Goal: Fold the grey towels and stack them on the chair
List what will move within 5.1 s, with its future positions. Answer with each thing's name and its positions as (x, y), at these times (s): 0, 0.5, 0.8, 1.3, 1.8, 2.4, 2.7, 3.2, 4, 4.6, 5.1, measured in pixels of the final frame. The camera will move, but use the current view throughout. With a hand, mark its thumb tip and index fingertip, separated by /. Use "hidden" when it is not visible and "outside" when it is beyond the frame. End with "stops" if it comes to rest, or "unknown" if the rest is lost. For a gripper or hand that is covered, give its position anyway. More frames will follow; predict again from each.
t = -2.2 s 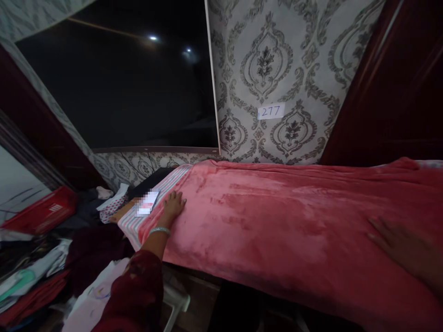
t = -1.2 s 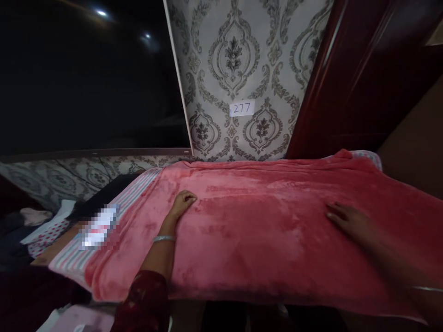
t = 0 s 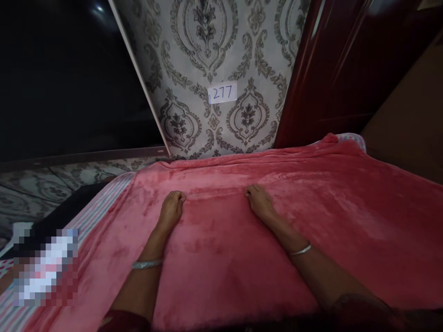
coral pink fleece towel: (239, 231) (236, 227) (238, 226) (237, 226) (238, 225) (238, 226) (236, 226) (234, 226) (237, 228) (236, 221) (235, 225)
left hand: (182, 198)/(184, 202) (177, 197)/(180, 200) (178, 197)/(181, 201) (175, 202)/(181, 203) (127, 213)/(128, 214) (103, 214)/(108, 207) (107, 212)/(112, 209) (103, 217)/(103, 209) (159, 199)/(157, 207) (147, 199)/(144, 211) (145, 197)/(141, 209)

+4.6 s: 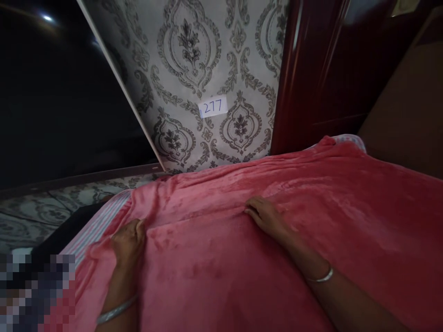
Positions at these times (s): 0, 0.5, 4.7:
coral pink fleece towel: (235, 240) (235, 244) (251, 241)
left hand: (141, 221)/(139, 234) (140, 219)/(137, 232) (118, 250)/(121, 249)
right hand: (246, 207)/(245, 212) (245, 208)/(244, 211) (354, 197)/(342, 197)

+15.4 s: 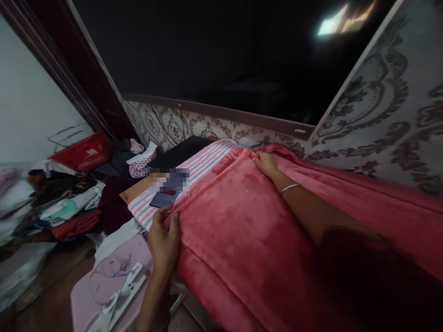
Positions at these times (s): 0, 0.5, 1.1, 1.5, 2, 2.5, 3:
coral pink fleece towel: (284, 235) (388, 280) outside hidden outside stops
left hand: (177, 214)/(172, 209) (178, 212)/(174, 205) (179, 210)/(178, 208) (187, 207)/(180, 200) (282, 228)/(274, 203) stops
right hand: (254, 159)/(254, 159) (297, 282)/(280, 239) outside outside outside outside outside/(372, 303)

